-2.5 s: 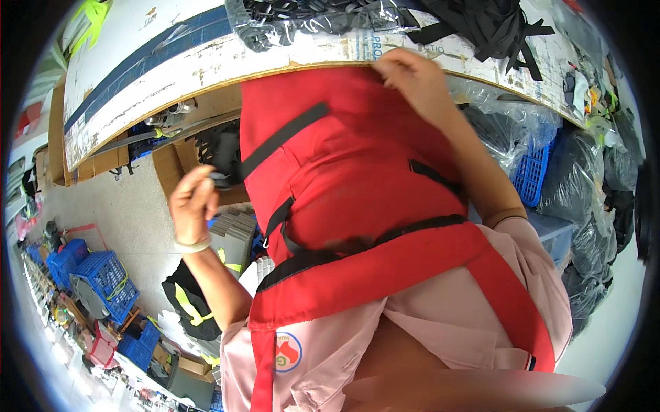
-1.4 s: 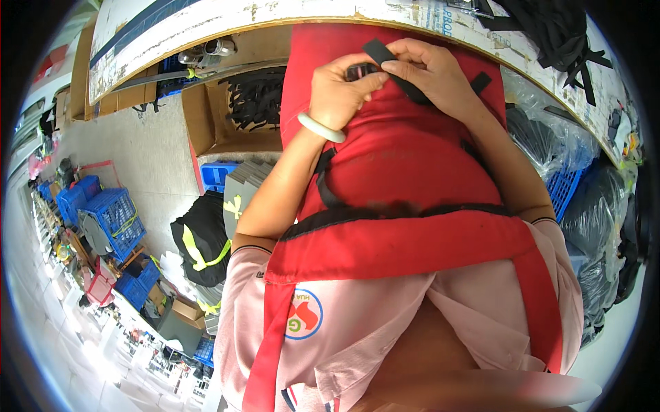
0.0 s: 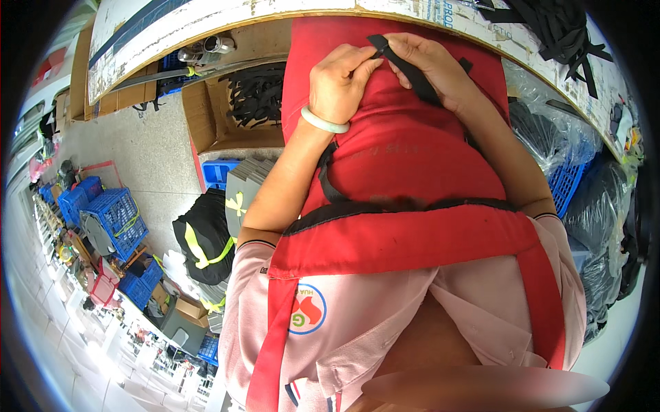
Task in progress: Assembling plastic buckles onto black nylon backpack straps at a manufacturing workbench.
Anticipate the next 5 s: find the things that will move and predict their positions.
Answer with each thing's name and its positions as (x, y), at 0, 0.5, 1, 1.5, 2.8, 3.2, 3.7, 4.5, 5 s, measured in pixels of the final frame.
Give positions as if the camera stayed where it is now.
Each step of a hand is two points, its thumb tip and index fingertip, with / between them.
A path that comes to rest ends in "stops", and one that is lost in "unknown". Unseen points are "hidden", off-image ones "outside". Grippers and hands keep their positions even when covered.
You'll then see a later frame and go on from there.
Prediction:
black nylon strap: (418, 80) (391, 46) (379, 63) hidden hidden hidden hidden hidden hidden
black plastic buckle: (377, 48) (377, 48) (379, 65) hidden hidden hidden hidden hidden hidden
handful of black plastic buckles: hidden hidden hidden hidden outside outside outside (403, 59) (397, 42)
black nylon strap: hidden hidden hidden hidden hidden hidden hidden (495, 17) (512, 57)
left hand: (374, 61)/(374, 53) (367, 47)/(372, 44) (365, 68)/(367, 58) (246, 89)/(237, 73) outside outside outside (427, 37)/(430, 40) (426, 32)/(426, 35)
right hand: (394, 43)/(382, 49) (402, 53)/(406, 59) (389, 57)/(394, 75) (375, 77)/(375, 82) (381, 58)/(378, 60) (378, 59)/(375, 61) outside (488, 19)/(494, 10) (512, 38)/(511, 29)

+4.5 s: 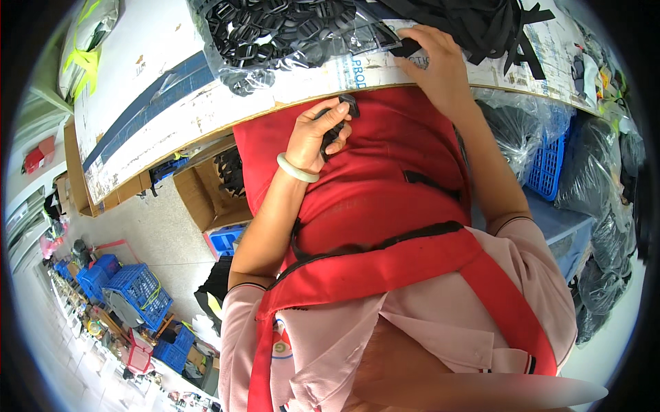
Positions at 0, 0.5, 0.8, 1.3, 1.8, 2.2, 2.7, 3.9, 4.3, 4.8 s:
handful of black plastic buckles: (330, 138) (318, 127) (315, 117) (315, 124) (317, 116) (314, 123) (269, 165) (298, 146) (313, 149) (317, 139)
black nylon strap: (408, 47) (419, 104) (390, 141) (380, 135) (356, 112) (357, 121) (307, 143) hidden hidden hidden
black plastic buckle: (349, 105) (345, 103) (347, 93) (342, 100) (348, 103) (345, 103) (306, 153) hidden hidden hidden
black nylon strap: hidden hidden hidden hidden hidden hidden hidden (414, 45) (410, 52) (416, 78)
black plastic buckle: hidden hidden hidden hidden hidden hidden hidden (316, 126) (341, 134) (338, 131)
left hand: (345, 108)/(351, 106) (340, 106)/(343, 106) (345, 106)/(342, 98) (339, 114)/(338, 106) (343, 107)/(344, 101) (341, 110)/(339, 101) (295, 162)/(299, 151) (322, 144)/(313, 114) (339, 138)/(342, 129) (345, 136)/(346, 137)
right hand: (402, 54)/(405, 40) (414, 83)/(411, 72) (363, 104)/(362, 115) (359, 92)/(347, 99) (363, 103)/(357, 94) (359, 114)/(360, 99) (334, 109)/(337, 120) (336, 120)/(336, 129) (404, 65)/(404, 51) (385, 114)/(381, 107)

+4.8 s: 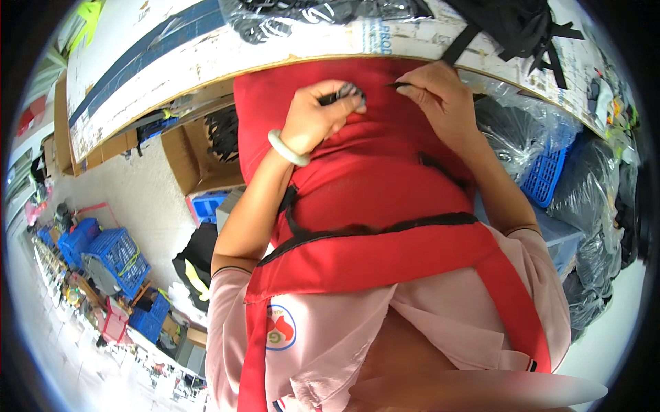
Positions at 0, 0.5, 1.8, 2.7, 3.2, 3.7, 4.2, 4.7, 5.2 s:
handful of black plastic buckles: (328, 100) (332, 97) (309, 91) (303, 107) (185, 193) (302, 107) (305, 98) (322, 105) (326, 117)
black nylon strap: (454, 51) (388, 120) (352, 98) (339, 117) hidden hidden hidden hidden hidden
black plastic buckle: (353, 95) (348, 87) (345, 77) (344, 97) hidden hidden hidden hidden hidden
black plastic buckle: hidden hidden hidden hidden hidden hidden (315, 94) (351, 99) (342, 95)
left hand: (360, 101)/(360, 102) (352, 101)/(356, 87) (340, 81)/(340, 77) (331, 99)/(333, 90) (174, 168)/(178, 161) (285, 73)/(299, 71) (295, 76)/(307, 74) (338, 97)/(345, 104) (334, 91)/(341, 101)
right hand: (408, 84)/(405, 77) (370, 89)/(367, 99) (362, 93)/(377, 104) (348, 87)/(356, 104) (317, 118)/(315, 117) (307, 122)/(293, 99) (322, 108)/(325, 101) (354, 97)/(357, 101) (461, 34)/(465, 21)

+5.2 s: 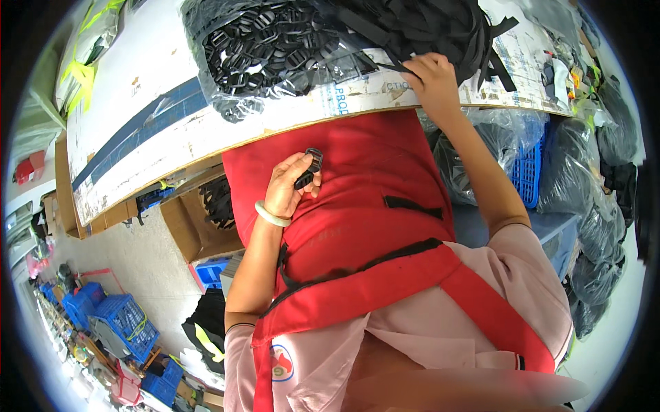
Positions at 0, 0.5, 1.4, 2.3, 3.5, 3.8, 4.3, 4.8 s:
handful of black plastic buckles: (303, 180) (311, 179) (304, 166) (303, 169) (270, 199) (276, 202) (244, 222) (253, 218)
black nylon strap: (397, 68) (401, 75) (368, 180) (328, 156) (307, 200) (314, 207) (278, 214) (291, 205)
black plastic buckle: (313, 159) (324, 153) (315, 138) (316, 145) (305, 181) (316, 189) (277, 209) (288, 203)
left hand: (306, 157)/(314, 164) (319, 155)/(323, 164) (320, 152)/(318, 141) (304, 146)/(310, 143) (293, 188)/(295, 177) (303, 191)/(304, 182) (266, 213)/(268, 204) (275, 211)/(279, 202)
right hand: (407, 75)/(407, 62) (402, 80)/(399, 68) (327, 134)/(327, 148) (329, 140)/(323, 136) (309, 182)/(311, 190) (315, 191)/(320, 195) (295, 193)/(295, 196) (295, 194)/(294, 197)

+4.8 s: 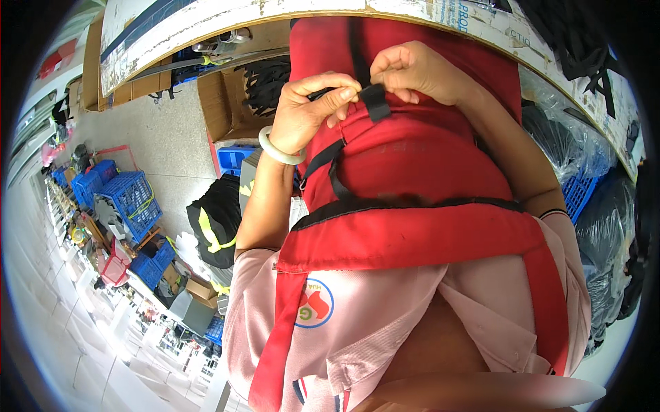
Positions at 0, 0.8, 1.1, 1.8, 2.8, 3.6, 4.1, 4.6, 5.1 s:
handful of black plastic buckles: (320, 94) (281, 115) (214, 141) hidden (382, 60) (383, 74) (384, 81) (378, 59) (349, 83)
black nylon strap: (371, 95) (335, 75) hidden hidden hidden hidden hidden hidden hidden
black plastic buckle: (369, 92) (310, 105) hidden hidden hidden hidden hidden hidden hidden
black nylon strap: hidden hidden hidden hidden (465, 115) (448, 99) (439, 103) (421, 67) (397, 58)
black plastic buckle: hidden hidden hidden (389, 58) (421, 50) (416, 47) (410, 55) (412, 47) (389, 87)
left hand: (351, 95)/(358, 86) (310, 117)/(310, 103) (240, 129)/(218, 108) (384, 71)/(388, 67) (415, 57)/(419, 54) (411, 58)/(412, 48) (398, 48)/(410, 54) (410, 54)/(410, 47) (374, 87)/(380, 79)
right hand: (382, 84)/(377, 88) (377, 49)/(373, 53) (374, 65)/(369, 65) (400, 50)/(394, 57) (449, 82)/(445, 88) (437, 38)/(421, 45) (426, 51)/(418, 46) (424, 51)/(424, 45) (415, 51)/(409, 58)

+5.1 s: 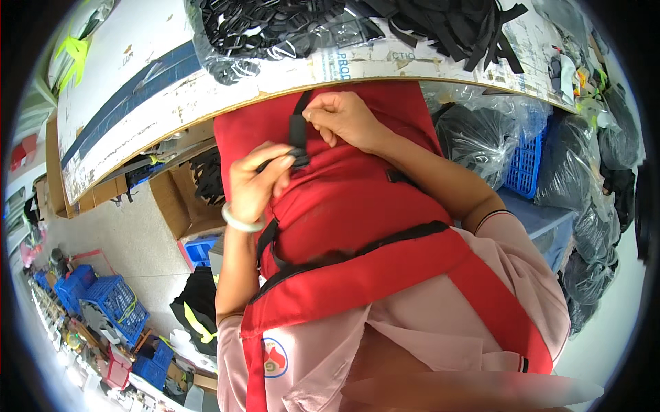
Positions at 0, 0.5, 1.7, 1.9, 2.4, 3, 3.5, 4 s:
handful of black plastic buckles: (264, 166) (193, 204) (267, 142) (284, 146) (288, 153) (292, 162) (280, 148) hidden
black nylon strap: hidden (421, 47) (343, 151) (333, 161) (342, 144) (326, 141) (314, 114) (297, 130)
black plastic buckle: hidden hidden (281, 125) (300, 125) (308, 124) (305, 131) (306, 121) (264, 183)
left hand: (285, 162)/(288, 154) (186, 192)/(179, 180) (285, 125)/(286, 120) (304, 132)/(306, 126) (310, 136)/(307, 130) (297, 132)/(309, 132) (304, 132)/(303, 120) (251, 186)/(256, 177)
right hand: (312, 114)/(310, 123) (406, 45)/(413, 36) (325, 127)/(324, 131) (313, 133)/(316, 145) (317, 118)/(316, 132) (315, 130)/(310, 126) (315, 118)/(315, 114) (321, 112)/(322, 118)

